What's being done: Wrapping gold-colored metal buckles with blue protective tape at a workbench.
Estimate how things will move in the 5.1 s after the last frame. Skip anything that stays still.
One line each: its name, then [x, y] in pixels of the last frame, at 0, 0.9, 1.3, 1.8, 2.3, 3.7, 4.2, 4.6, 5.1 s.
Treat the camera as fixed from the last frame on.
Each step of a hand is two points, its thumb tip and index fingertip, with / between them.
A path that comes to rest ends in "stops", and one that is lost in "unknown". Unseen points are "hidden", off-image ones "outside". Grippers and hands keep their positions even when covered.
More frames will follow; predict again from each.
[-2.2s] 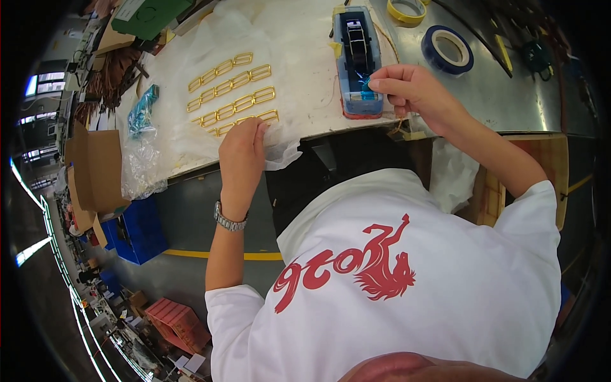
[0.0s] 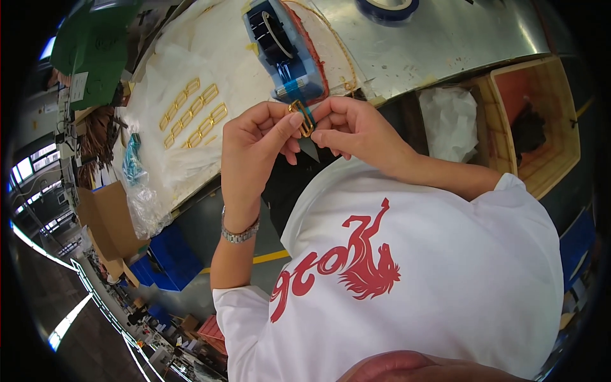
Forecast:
gold metal buckle: [302, 118] [304, 115] [301, 113] [301, 131] [298, 130] [301, 123] [298, 107] [298, 115] [298, 124]
left hand: [298, 115]/[300, 118] [299, 114]/[299, 114] [295, 112]/[306, 110] [290, 120]/[312, 130] [285, 113]/[303, 127] [303, 140]/[300, 132] [294, 116]/[302, 117] [289, 109]/[296, 122] [287, 111]/[288, 127]
right hand: [315, 136]/[315, 131] [309, 135]/[313, 128] [308, 132]/[309, 130] [325, 142]/[299, 146] [318, 156]/[301, 119] [294, 138]/[302, 137] [297, 113]/[297, 144] [305, 143]/[288, 114] [299, 140]/[299, 117]

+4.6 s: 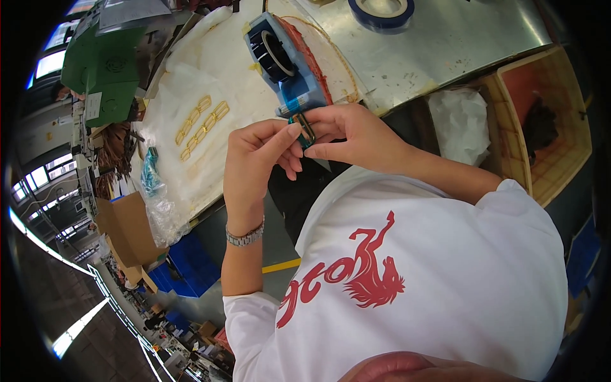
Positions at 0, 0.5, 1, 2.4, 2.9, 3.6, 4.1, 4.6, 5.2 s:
gold metal buckle: [303, 130] [303, 138] [302, 129] [307, 125] [325, 162] [318, 165] [313, 175] [309, 172] [258, 96]
left hand: [294, 125]/[301, 136] [293, 127]/[295, 142] [287, 116]/[293, 132] [309, 146]/[304, 120] [323, 173]/[319, 150] [322, 172]/[307, 159] [316, 176]/[312, 178] [312, 184]/[296, 162] [265, 103]/[252, 89]
right hand: [311, 157]/[294, 129] [304, 154]/[304, 132] [297, 146]/[298, 130] [301, 132]/[299, 134] [333, 149]/[324, 151] [322, 149]/[322, 152] [321, 167]/[318, 164] [310, 160]/[310, 165] [318, 178]/[311, 175]

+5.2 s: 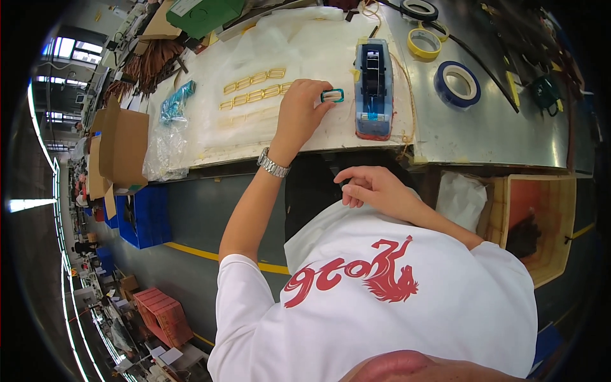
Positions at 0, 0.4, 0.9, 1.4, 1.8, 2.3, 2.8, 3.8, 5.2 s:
gold metal buckle: hidden hidden hidden hidden hidden [270, 133] [255, 122] [362, 154] [366, 154]
translucent white wrapping sheet: [253, 97] [253, 97] [252, 101] [255, 99] [256, 102] [262, 106] [269, 91] stops
blue protective tape strip: [372, 113] [372, 113] [372, 113] [372, 113] [372, 113] [372, 113] [373, 110] [374, 136] [369, 125]
left hand: [331, 104]/[329, 88] [310, 99]/[306, 86] [279, 146]/[277, 139] [264, 127]/[262, 124] [265, 128]/[267, 120] [268, 141]/[267, 133] [259, 127]/[257, 123] [362, 148]/[361, 153] [364, 155]/[367, 149]
right hand: [346, 188]/[338, 183] [354, 191]/[347, 187] [387, 172]/[377, 168] [417, 108]/[407, 102] [415, 111]/[406, 106] [406, 109]/[396, 109] [378, 109]/[376, 116] [373, 166]/[367, 160] [364, 170]/[363, 164]

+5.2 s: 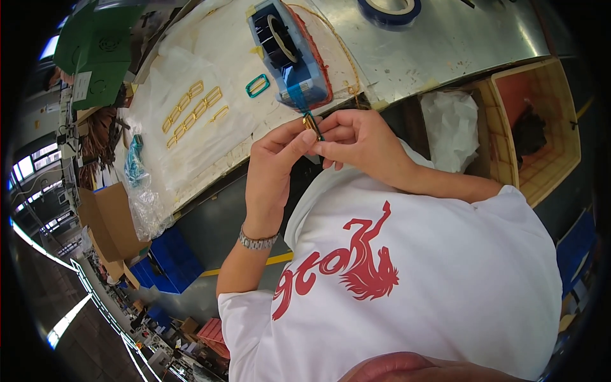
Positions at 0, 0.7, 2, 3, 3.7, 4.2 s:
gold metal buckle: [312, 128] [303, 125] [307, 129] [298, 116] [302, 125] [301, 121]
left hand: [310, 132]/[314, 120] [288, 114]/[308, 122] [303, 143]/[302, 135] [289, 118]/[296, 120] [291, 117]/[294, 129] [288, 107]/[283, 123]
right hand: [317, 148]/[315, 140] [309, 153]/[304, 119] [304, 138]/[301, 144] [303, 130]/[298, 122] [306, 136]/[302, 136] [299, 141]/[302, 115]

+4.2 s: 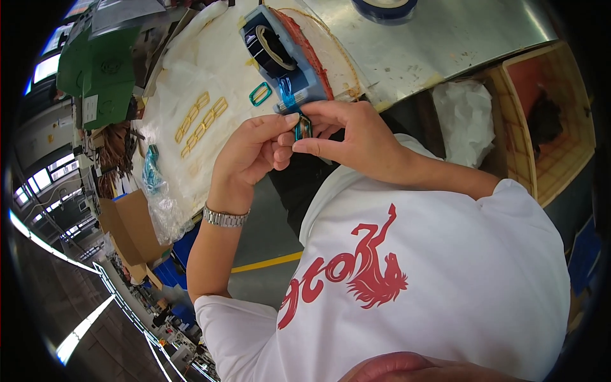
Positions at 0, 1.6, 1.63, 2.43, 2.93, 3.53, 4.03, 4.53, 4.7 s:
gold metal buckle: [303, 128] [307, 157] [307, 159] [305, 162] [254, 91] stops
translucent white wrapping sheet: [198, 124] [198, 124] [198, 124] [198, 124] [198, 124] [202, 133] [199, 144] [206, 144] [204, 146]
blue protective tape strip: [288, 97] [294, 91] [294, 91] [294, 91] [294, 91] [294, 91] [296, 88] stops
left hand: [288, 115]/[284, 131] [311, 163]/[303, 137] [309, 164]/[303, 138] [305, 170]/[295, 148] [262, 98]/[249, 86] [230, 127]/[223, 119] [239, 159]/[236, 157] [219, 168]/[217, 168] [215, 169]/[212, 165]
right hand: [300, 150]/[302, 123] [320, 144]/[312, 144] [319, 147]/[311, 148] [311, 150]/[312, 151] [326, 147]/[321, 145] [336, 107]/[325, 107] [307, 72]/[311, 80] [305, 75]/[305, 76] [304, 76]/[306, 77]

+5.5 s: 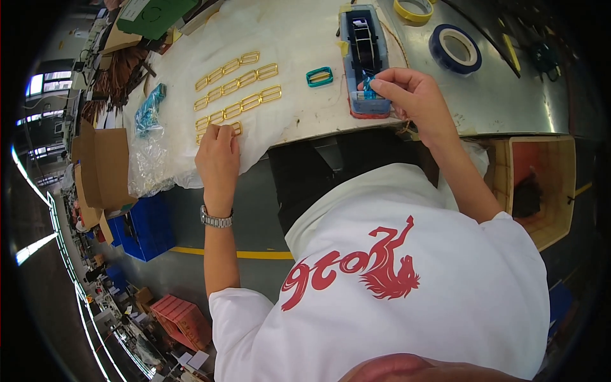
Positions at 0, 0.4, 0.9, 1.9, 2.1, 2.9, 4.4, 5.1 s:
gold metal buckle: [231, 130] [226, 128] [297, 123] [369, 136] [369, 135] [366, 147] [365, 135] [363, 132]
translucent white wrapping sheet: [234, 103] [243, 84] stops
blue protective tape strip: [368, 88] [370, 86] [376, 119] [370, 106] [368, 104] [366, 113] [367, 108] [363, 102]
left hand: [234, 135]/[231, 133] [232, 133]/[228, 128] [286, 124]/[291, 123] [368, 130]/[366, 138] [370, 134]/[366, 137] [359, 137]/[369, 139] [358, 155]/[357, 144] [362, 117]/[359, 131]
right hand: [373, 82]/[370, 83] [374, 84]/[371, 84] [381, 138]/[381, 140] [373, 156]/[370, 147] [371, 157]/[371, 146] [379, 164]/[367, 159] [365, 151]/[361, 140] [365, 169]/[360, 152]

